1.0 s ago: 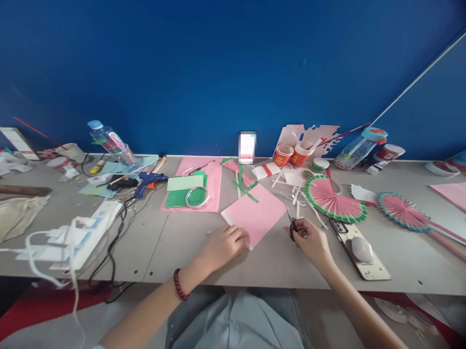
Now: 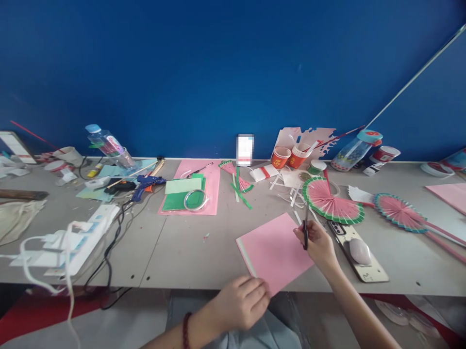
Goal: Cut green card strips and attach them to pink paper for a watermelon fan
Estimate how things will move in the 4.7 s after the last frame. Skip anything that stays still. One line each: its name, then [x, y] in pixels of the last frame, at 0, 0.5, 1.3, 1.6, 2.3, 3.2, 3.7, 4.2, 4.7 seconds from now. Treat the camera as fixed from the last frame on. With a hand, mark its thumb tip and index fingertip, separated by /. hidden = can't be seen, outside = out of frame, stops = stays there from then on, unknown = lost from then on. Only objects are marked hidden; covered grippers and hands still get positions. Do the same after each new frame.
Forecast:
pink paper sheet with taped edge: [275, 252] [265, 219] [246, 199] [247, 191] [221, 192] [221, 196] stops
black-handled scissors: [306, 228] [298, 222] [281, 191] [282, 177] [254, 208] [254, 211] stops
left hand: [264, 300]/[273, 295] [244, 222]/[248, 223] [231, 203]/[213, 193] [252, 204]/[249, 207] [236, 196]/[240, 200] [238, 198]/[245, 205] [238, 200]/[245, 202] [238, 200]/[243, 201] [237, 203]/[238, 198]
right hand: [293, 228]/[302, 231] [283, 222]/[288, 219] [263, 196]/[268, 192] [264, 182]/[269, 180] [248, 213]/[251, 216] [246, 219]/[251, 220] stops

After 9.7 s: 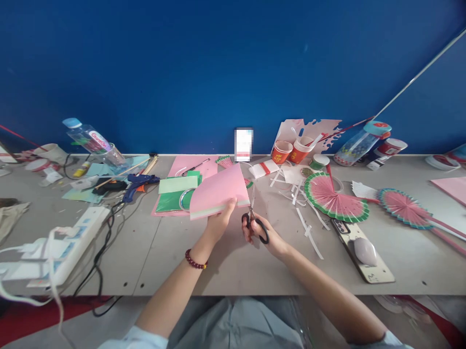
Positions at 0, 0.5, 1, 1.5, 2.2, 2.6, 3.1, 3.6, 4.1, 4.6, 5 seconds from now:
pink paper sheet with taped edge: [219, 192] [220, 195] [221, 195] [202, 184] [219, 192] [227, 202] [227, 202] [227, 201] [229, 200] [218, 192] [219, 193]
black-handled scissors: [251, 214] [252, 215] [253, 216] [269, 204] [267, 205] [271, 204] [273, 204] [271, 206] [274, 204] [295, 194] [295, 194]
left hand: [234, 201]/[233, 198] [234, 201]/[234, 198] [235, 201]/[234, 199] [213, 186]/[216, 187] [231, 199]/[235, 208] [241, 209]/[243, 209] [241, 210]/[242, 209] [242, 210]/[245, 208] [248, 211]/[250, 204] [231, 196]/[234, 209] [236, 199]/[239, 209]
right hand: [252, 223]/[247, 226] [257, 220]/[245, 230] [264, 220]/[245, 232] [265, 206]/[262, 211] [254, 212]/[253, 210] [257, 210]/[257, 212] [259, 209]/[260, 212] [256, 213]/[260, 216] [258, 212]/[259, 211] [284, 191]/[284, 192] [284, 188]/[285, 196]

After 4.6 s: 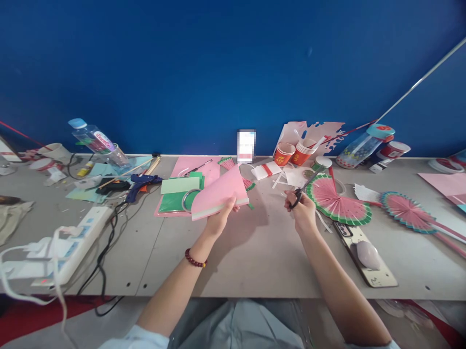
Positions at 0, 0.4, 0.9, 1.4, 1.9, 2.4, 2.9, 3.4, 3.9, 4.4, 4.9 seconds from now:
pink paper sheet with taped edge: [221, 194] [221, 195] [222, 200] [224, 200] [225, 200] [225, 201] [226, 202] [226, 203] [225, 200] [225, 198] [224, 195]
black-handled scissors: [298, 196] [297, 196] [257, 219] [258, 220] [258, 221] [258, 221] [258, 221] [258, 222] [258, 220] [258, 217] [269, 206]
left hand: [234, 198]/[236, 211] [239, 201]/[241, 210] [241, 205]/[247, 202] unknown
right hand: [287, 193]/[286, 194] [286, 190]/[288, 198] [246, 229]/[252, 228] [247, 229]/[254, 229] [248, 230]/[254, 230] [247, 228]/[253, 230] [248, 227]/[253, 231] [248, 227]/[253, 232] [252, 227]/[252, 232] [250, 222]/[250, 225] [259, 208]/[269, 217]

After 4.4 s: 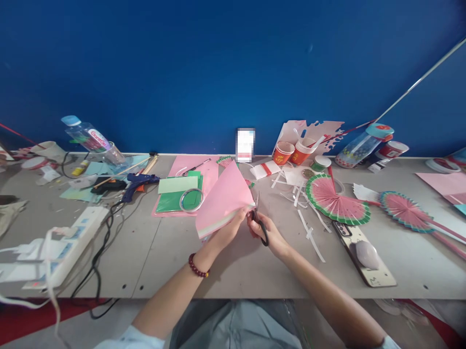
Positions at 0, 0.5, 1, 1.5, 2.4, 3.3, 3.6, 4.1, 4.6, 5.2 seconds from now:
pink paper sheet with taped edge: [223, 198] [223, 195] [224, 187] [229, 192] [230, 202] [230, 203] [228, 205] [225, 200] [225, 198] [229, 201]
black-handled scissors: [257, 217] [269, 206] [269, 199] stops
right hand: [249, 222]/[249, 225] [258, 208]/[268, 217] [271, 205]/[274, 204] [261, 210]/[255, 212] [261, 211]/[259, 215] [259, 214]/[257, 217] [259, 215]/[257, 219] [270, 207]/[269, 209] [261, 209]/[257, 210] [259, 214]/[258, 218]

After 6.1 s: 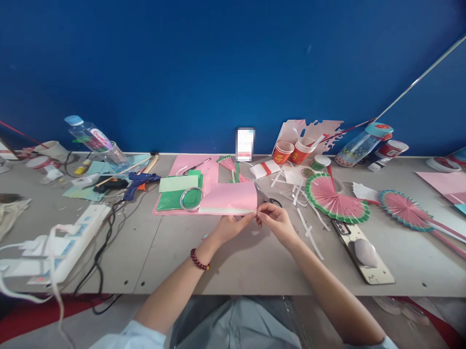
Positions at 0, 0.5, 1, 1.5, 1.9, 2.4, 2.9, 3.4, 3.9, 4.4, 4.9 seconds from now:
pink paper sheet with taped edge: [229, 199] [229, 198] [229, 199] [232, 200] [244, 189] [247, 191] [247, 190] [250, 187] [249, 187] [248, 192] [248, 190]
white tape backing strip: hidden hidden hidden hidden hidden hidden hidden [242, 200] [211, 189] [165, 200] [178, 191]
left hand: [256, 212]/[259, 220] [256, 212]/[259, 218] [256, 212]/[256, 217] [261, 241]/[261, 250] [254, 211]/[251, 214] [252, 214]/[249, 219] [248, 216]/[248, 221] [236, 202]/[236, 208] [190, 187]/[190, 189] [157, 188]/[157, 190] [259, 236]/[258, 240]
right hand: [257, 212]/[257, 215] [259, 210]/[258, 215] [259, 211]/[258, 215] [258, 210]/[258, 213] [259, 209]/[258, 212] [255, 212]/[256, 215] [253, 213]/[255, 215] [266, 204]/[267, 208] [274, 198]/[275, 204] [276, 200]/[277, 202] [276, 199]/[277, 201]

